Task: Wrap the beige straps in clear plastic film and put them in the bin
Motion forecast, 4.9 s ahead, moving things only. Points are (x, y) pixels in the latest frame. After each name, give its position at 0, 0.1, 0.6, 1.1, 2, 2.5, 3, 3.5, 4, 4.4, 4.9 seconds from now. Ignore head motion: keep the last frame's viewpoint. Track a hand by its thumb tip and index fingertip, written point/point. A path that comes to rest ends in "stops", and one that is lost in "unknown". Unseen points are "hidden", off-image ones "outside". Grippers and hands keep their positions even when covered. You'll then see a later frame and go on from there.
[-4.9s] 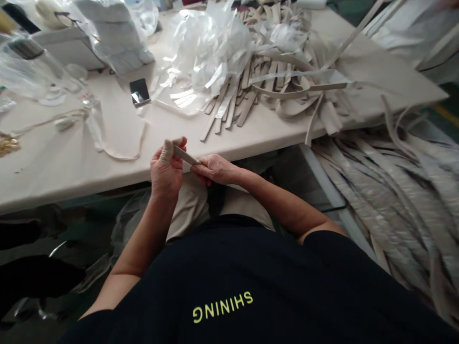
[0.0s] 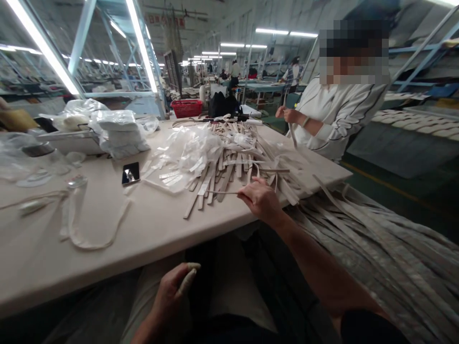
beige strap: (252, 186) (253, 207) (241, 272) (237, 234) (220, 231) (211, 244) (199, 277) (179, 304) (167, 303) (169, 287) (167, 290)
clear plastic film sleeve: hidden hidden (191, 183) (195, 202) (205, 253) (182, 266) (156, 280) (127, 295) (132, 293) (120, 298) (137, 289)
right hand: (237, 195)/(237, 197) (233, 220)/(233, 222) (244, 277)/(241, 291) (234, 239)/(225, 243) (201, 240)/(202, 248) (207, 251)/(200, 262) (195, 291)/(194, 300) (181, 322)/(198, 335) (167, 318)/(184, 336) (176, 289)/(168, 278) (172, 292)/(164, 274)

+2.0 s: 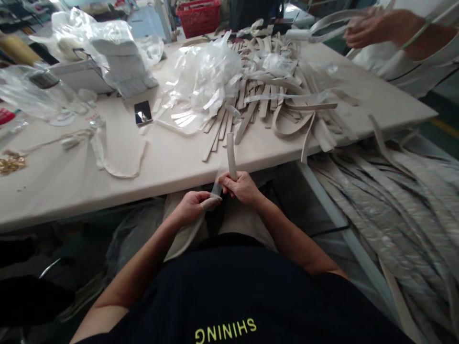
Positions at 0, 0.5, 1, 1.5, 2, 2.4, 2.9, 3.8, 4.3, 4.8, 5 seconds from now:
beige strap: (232, 170) (223, 182) (212, 206) (195, 221) (186, 219) (187, 210) (185, 211) (189, 203) (193, 207) (194, 207) (200, 207)
clear plastic film sleeve: (217, 188) (196, 196) (176, 204) (156, 211) (159, 210) (150, 212) (162, 208) (162, 208) (163, 208) (164, 205) (169, 208)
right hand: (213, 176)/(214, 184) (219, 187)/(213, 196) (208, 214)/(208, 220) (197, 231)/(211, 240) (187, 228)/(201, 239) (192, 211)/(186, 204) (188, 212)/(181, 200) (194, 203)/(187, 191) (197, 208)/(188, 200) (200, 210)/(195, 199) (205, 209)/(200, 199)

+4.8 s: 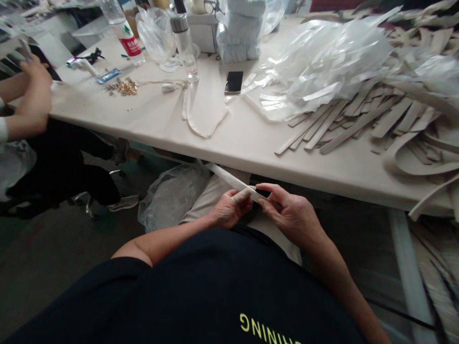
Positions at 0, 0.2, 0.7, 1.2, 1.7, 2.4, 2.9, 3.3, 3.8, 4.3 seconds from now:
beige strap: (254, 194) (262, 198) (257, 198) (259, 197) (259, 200) (286, 213) (261, 206) (249, 196) (246, 211) (272, 244)
clear plastic film sleeve: (228, 177) (232, 182) (225, 177) (223, 178) (231, 182) (230, 181) (229, 181) (233, 184) (225, 196) (286, 209)
left hand: (252, 188)/(249, 188) (253, 186)/(252, 191) (249, 186)/(250, 189) (246, 185)/(244, 187) (255, 191)/(252, 194) (246, 183)/(244, 188) (241, 187)/(241, 191) (248, 195)/(254, 196) (175, 158)/(183, 152) (282, 222)/(278, 226)
right hand: (261, 200)/(258, 187) (268, 203)/(263, 190) (270, 203)/(265, 183) (270, 202)/(265, 182) (267, 203)/(263, 185) (332, 245)/(334, 239) (289, 236)/(284, 229) (268, 205)/(257, 205) (339, 230)/(321, 229) (361, 206)/(329, 201)

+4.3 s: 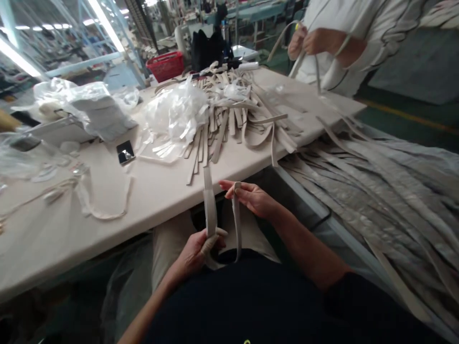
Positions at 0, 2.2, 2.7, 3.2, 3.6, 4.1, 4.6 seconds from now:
beige strap: (219, 264) (337, 185) (414, 218) hidden hidden hidden hidden
clear plastic film sleeve: (211, 225) (315, 176) (380, 202) hidden hidden hidden hidden
beige strap: (257, 143) (257, 143) (257, 143) (257, 143) (261, 142) (260, 138) (206, 254)
left hand: (218, 235)/(224, 238) (258, 159)/(257, 163) unknown
right hand: (235, 190)/(227, 197) outside outside (433, 177)/(454, 159) (275, 155)/(267, 153) (236, 179)/(225, 177) (190, 239)/(189, 252)

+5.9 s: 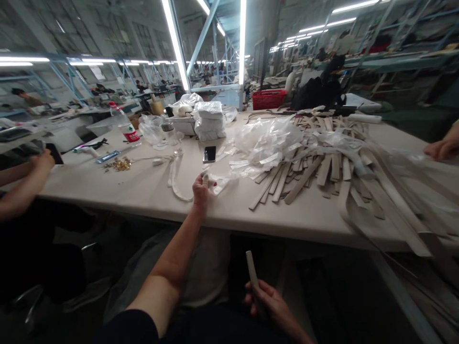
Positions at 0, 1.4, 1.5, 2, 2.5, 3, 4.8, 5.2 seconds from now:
beige strap: (257, 291) (269, 195) (281, 191) (236, 220) (273, 211) (271, 204) (255, 214) (233, 255)
clear plastic film sleeve: (219, 183) (211, 194) (219, 191) (229, 216) (245, 214) (244, 215) (159, 240) (181, 233)
left hand: (208, 173)/(210, 174) (192, 193)/(190, 183) (192, 196)/(188, 184) (234, 224)/(232, 208) (234, 241)/(235, 233) (231, 245)/(229, 246) (127, 212)/(135, 214) (187, 223)/(190, 230)
right hand: (252, 284)/(244, 288) (259, 166)/(256, 166) (272, 163)/(269, 162) (233, 221)/(225, 221) (264, 186)/(258, 187) (262, 179)/(257, 181) (246, 190)/(244, 199) (231, 259)/(232, 272)

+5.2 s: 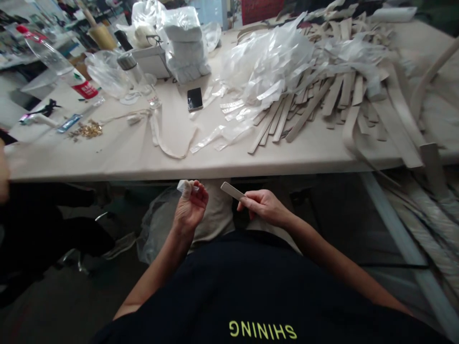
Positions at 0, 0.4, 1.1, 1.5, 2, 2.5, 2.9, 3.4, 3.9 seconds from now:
beige strap: (240, 197) (232, 201) (225, 198) (223, 196) (228, 195) (230, 191) (236, 191) (236, 190) (246, 194)
clear plastic film sleeve: (184, 187) (198, 187) (203, 186) (199, 188) (201, 186) (203, 183) (209, 184) (212, 183) (213, 186)
left hand: (187, 178)/(192, 183) (198, 177)/(203, 181) (209, 179)/(213, 184) (212, 186)/(216, 186) (214, 184)/(219, 185) (218, 182)/(225, 183) (221, 182)/(226, 180) (227, 182)/(233, 182) (229, 186)/(234, 183)
right hand: (238, 200)/(239, 210) (231, 205)/(241, 215) (227, 202)/(230, 213) (225, 201)/(231, 211) (232, 198)/(226, 189) (237, 196)/(229, 182) (241, 191)/(232, 176) (238, 191)/(232, 178) (252, 195)/(243, 182)

